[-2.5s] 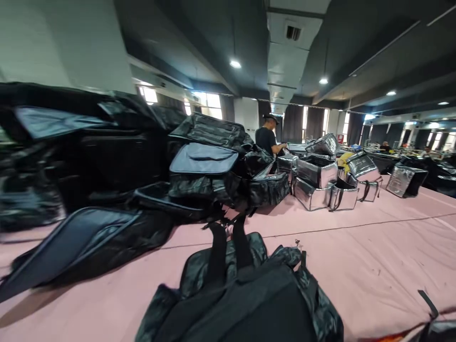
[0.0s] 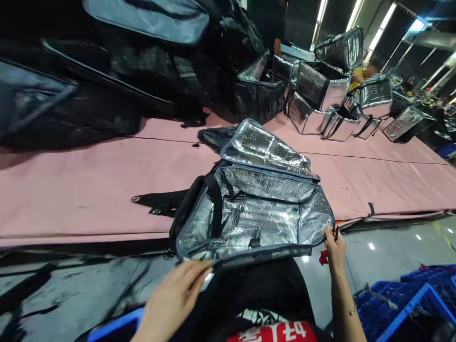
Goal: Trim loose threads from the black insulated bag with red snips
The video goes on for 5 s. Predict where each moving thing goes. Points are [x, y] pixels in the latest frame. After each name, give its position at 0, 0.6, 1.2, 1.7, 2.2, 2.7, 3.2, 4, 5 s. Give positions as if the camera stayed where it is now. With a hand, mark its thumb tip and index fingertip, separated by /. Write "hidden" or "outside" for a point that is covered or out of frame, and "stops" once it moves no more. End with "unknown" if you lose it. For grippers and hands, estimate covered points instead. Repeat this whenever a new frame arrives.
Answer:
black insulated bag with silver lining: [246, 199] [255, 212] stops
red thread snips: [328, 249] [312, 250] [283, 269] [290, 264] [283, 266] [280, 267] [281, 267] [283, 262] [284, 271]
left hand: [207, 274]/[211, 265] [278, 263]/[268, 269] [270, 268]/[264, 270] [269, 272]/[266, 268] [270, 266]/[267, 267] [269, 266]/[266, 268] stops
right hand: [328, 227]/[321, 235] [308, 254]/[309, 245] [273, 262]/[272, 265] [279, 254]/[279, 265] [281, 265]/[280, 255] [280, 272]/[279, 262] [282, 273]/[281, 263] [278, 257]/[275, 257] [281, 271]/[278, 266]

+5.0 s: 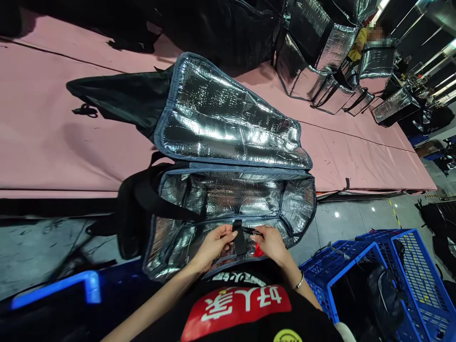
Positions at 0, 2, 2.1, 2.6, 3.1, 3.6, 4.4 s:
red thread snips: [256, 237] [248, 245] [249, 253] [260, 232] [259, 230] [258, 234] [251, 237]
right hand: [253, 237]/[251, 232] [250, 248]/[242, 249] [247, 255]/[242, 258] [253, 229]/[251, 228] [256, 228]/[258, 218] [256, 232]/[252, 226] [241, 236]/[242, 227]

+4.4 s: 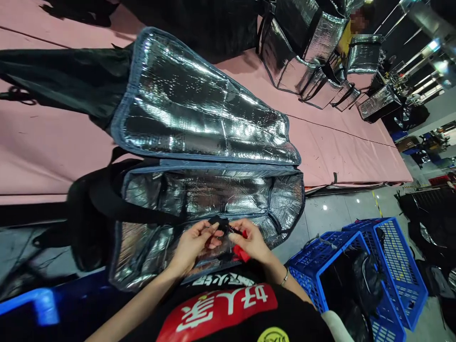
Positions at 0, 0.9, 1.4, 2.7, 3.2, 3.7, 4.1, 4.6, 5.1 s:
black insulated bag with silver lining: [199, 176] [203, 177] [214, 178] hidden hidden [203, 184] [209, 183] stops
red thread snips: [237, 237] [252, 237] [258, 236] [256, 239] [261, 196] [258, 192] [257, 200] [237, 196] [238, 196]
left hand: [222, 226]/[215, 230] [225, 233]/[222, 232] [128, 223]/[143, 227] unknown
right hand: [227, 237]/[227, 228] [247, 227]/[247, 228] [254, 227]/[254, 228] [252, 229]/[252, 232] [253, 184]/[252, 194] [255, 175]/[250, 182] [253, 185]/[251, 188] [231, 195]/[230, 187] [234, 194]/[229, 190]

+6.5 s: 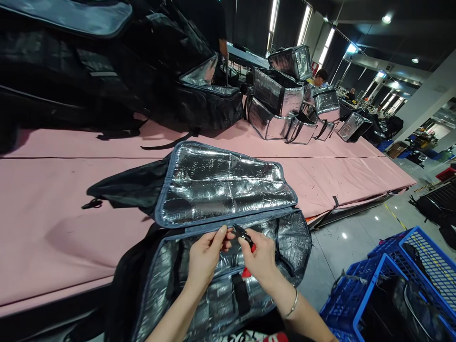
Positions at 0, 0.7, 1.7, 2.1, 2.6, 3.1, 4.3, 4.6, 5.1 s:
red thread snips: [247, 239] [254, 217] [259, 220] [265, 225] [271, 223] [270, 203] [281, 196] [280, 194] [264, 200]
left hand: [229, 228]/[232, 230] [217, 229]/[219, 229] [239, 226]/[237, 226] [238, 226]/[237, 228] [248, 246]/[244, 251] [234, 207]/[232, 214] [252, 205]/[250, 210] stops
right hand: [243, 241]/[239, 237] [248, 218]/[249, 213] [245, 215]/[248, 213] [249, 222]/[255, 225] [256, 216]/[260, 220] [265, 206]/[268, 206] [273, 200]/[267, 200] [271, 199]/[267, 202] [264, 202]/[260, 201]

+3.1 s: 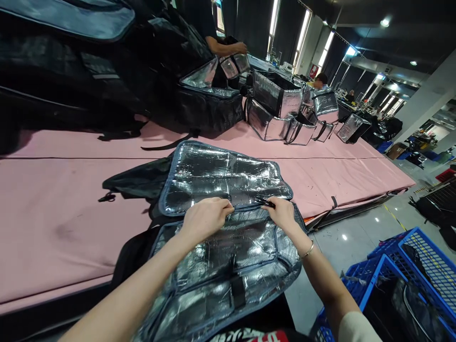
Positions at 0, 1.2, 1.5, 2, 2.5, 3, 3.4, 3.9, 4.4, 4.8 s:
red thread snips: [267, 203] [279, 196] [277, 194] [261, 200] [264, 201] [273, 200] [273, 201] [287, 202] [286, 204] [260, 207]
left hand: [231, 207]/[229, 214] [249, 205]/[247, 210] [248, 205]/[247, 211] [248, 206]/[244, 212] [248, 206]/[249, 210] [248, 209]/[253, 209] [257, 212]/[259, 212] [259, 211]/[259, 213] [259, 221]/[258, 224] [224, 212]/[224, 212]
right hand: [262, 206]/[265, 206] [270, 200]/[265, 200] [269, 199]/[265, 202] [262, 202]/[258, 201] [262, 203]/[260, 203] [272, 205]/[267, 205] [270, 205]/[268, 204] [274, 206]/[273, 205] [275, 205]/[273, 205] [252, 214]/[254, 204]

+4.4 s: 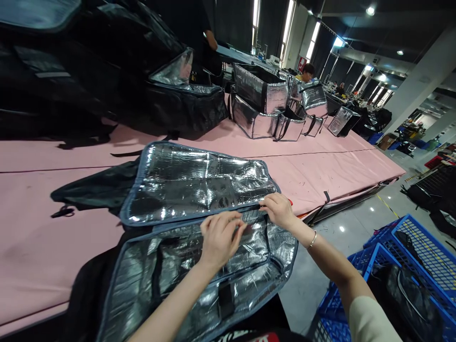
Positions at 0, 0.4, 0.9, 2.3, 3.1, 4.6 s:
red thread snips: [272, 204] [244, 210] [239, 206] [253, 229] [254, 227] [250, 229]
left hand: [242, 225]/[242, 229] [201, 220]/[204, 219] [202, 211]/[200, 219] [219, 235]/[222, 234] [233, 221]/[232, 225] [232, 221]/[232, 225]
right hand: [260, 206]/[259, 206] [235, 218]/[237, 207] [237, 210]/[231, 208] [243, 217]/[248, 224] [250, 228]/[252, 226] [248, 231]/[248, 229]

